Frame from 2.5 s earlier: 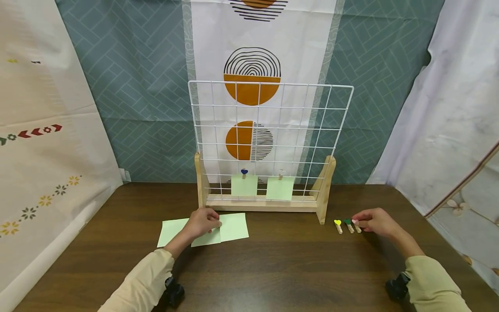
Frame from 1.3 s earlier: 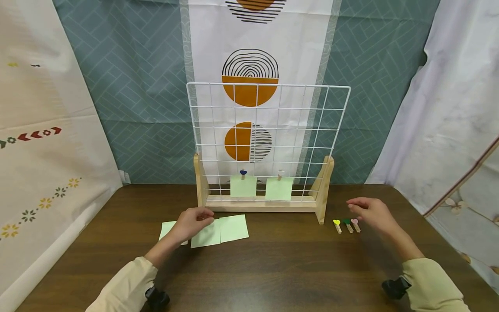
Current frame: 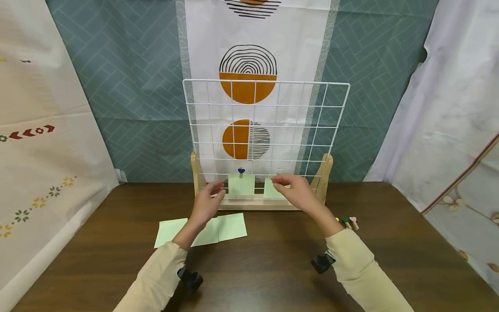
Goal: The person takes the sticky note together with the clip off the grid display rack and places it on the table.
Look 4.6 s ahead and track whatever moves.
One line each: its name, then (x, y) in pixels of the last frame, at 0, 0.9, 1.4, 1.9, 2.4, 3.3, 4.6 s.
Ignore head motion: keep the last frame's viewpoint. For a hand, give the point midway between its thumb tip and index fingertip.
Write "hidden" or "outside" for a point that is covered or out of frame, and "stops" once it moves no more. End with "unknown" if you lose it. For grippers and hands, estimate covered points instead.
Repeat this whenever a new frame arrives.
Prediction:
light green sticky note: (241, 185) (241, 185) (241, 185) (241, 186) (241, 185) (241, 186) (233, 201)
wooden clip with blue heart: (241, 172) (241, 172) (240, 172) (240, 172) (240, 172) (240, 167) (257, 180)
right hand: (270, 182) (243, 169) (238, 167) (236, 169) (236, 171) (237, 165) (252, 177)

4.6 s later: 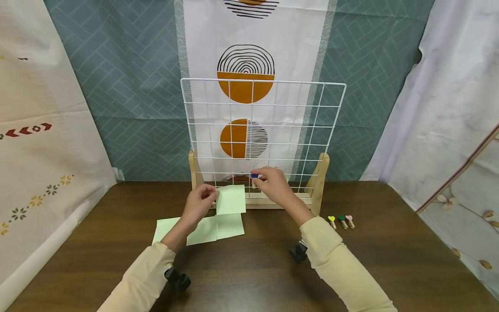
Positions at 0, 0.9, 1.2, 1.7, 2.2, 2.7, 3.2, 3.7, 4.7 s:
light green sticky note: (231, 199) (248, 213) (252, 213) (254, 218) (258, 220) (258, 222) (258, 222) stops
wooden clip with blue heart: (254, 179) (293, 189) (308, 192) (322, 201) (343, 207) (353, 215) (355, 220) stops
left hand: (215, 193) (233, 208) (238, 209) (241, 212) (244, 214) (244, 215) (242, 216) (244, 217) (240, 209)
right hand: (249, 176) (289, 187) (304, 191) (319, 197) (340, 202) (351, 212) (354, 217) (354, 219) (355, 208)

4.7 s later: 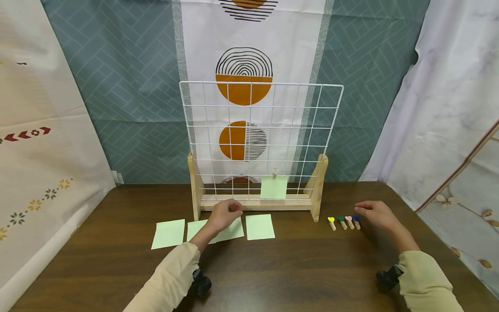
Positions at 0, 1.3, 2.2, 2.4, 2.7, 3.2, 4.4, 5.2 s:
left hand: (239, 210) (253, 186) (259, 183) (260, 183) (261, 183) (262, 183) (261, 183) (257, 187)
right hand: (354, 208) (301, 180) (278, 172) (275, 170) (272, 169) stops

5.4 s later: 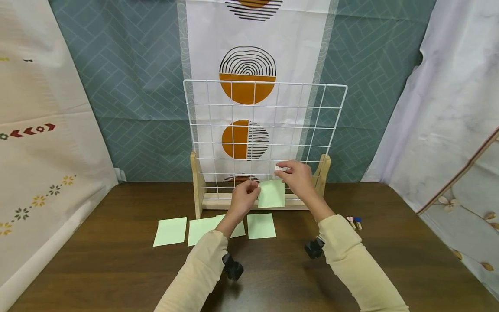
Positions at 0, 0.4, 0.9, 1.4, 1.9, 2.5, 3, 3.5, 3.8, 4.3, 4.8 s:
light green sticky note: (271, 193) (270, 203) (273, 215) (283, 219) (291, 223) (292, 221) (292, 222) (292, 223) stops
wooden clip with white heart: (278, 171) (287, 174) (297, 182) (314, 185) (330, 194) (348, 203) (363, 212) (367, 222) stops
left hand: (257, 189) (254, 200) (258, 210) (267, 213) (276, 217) (280, 215) (278, 216) (276, 217) (276, 218) (274, 219) (267, 212)
right hand: (273, 169) (283, 171) (294, 178) (311, 183) (326, 190) (346, 199) (361, 209) (366, 219) (365, 219) (364, 220) (366, 213)

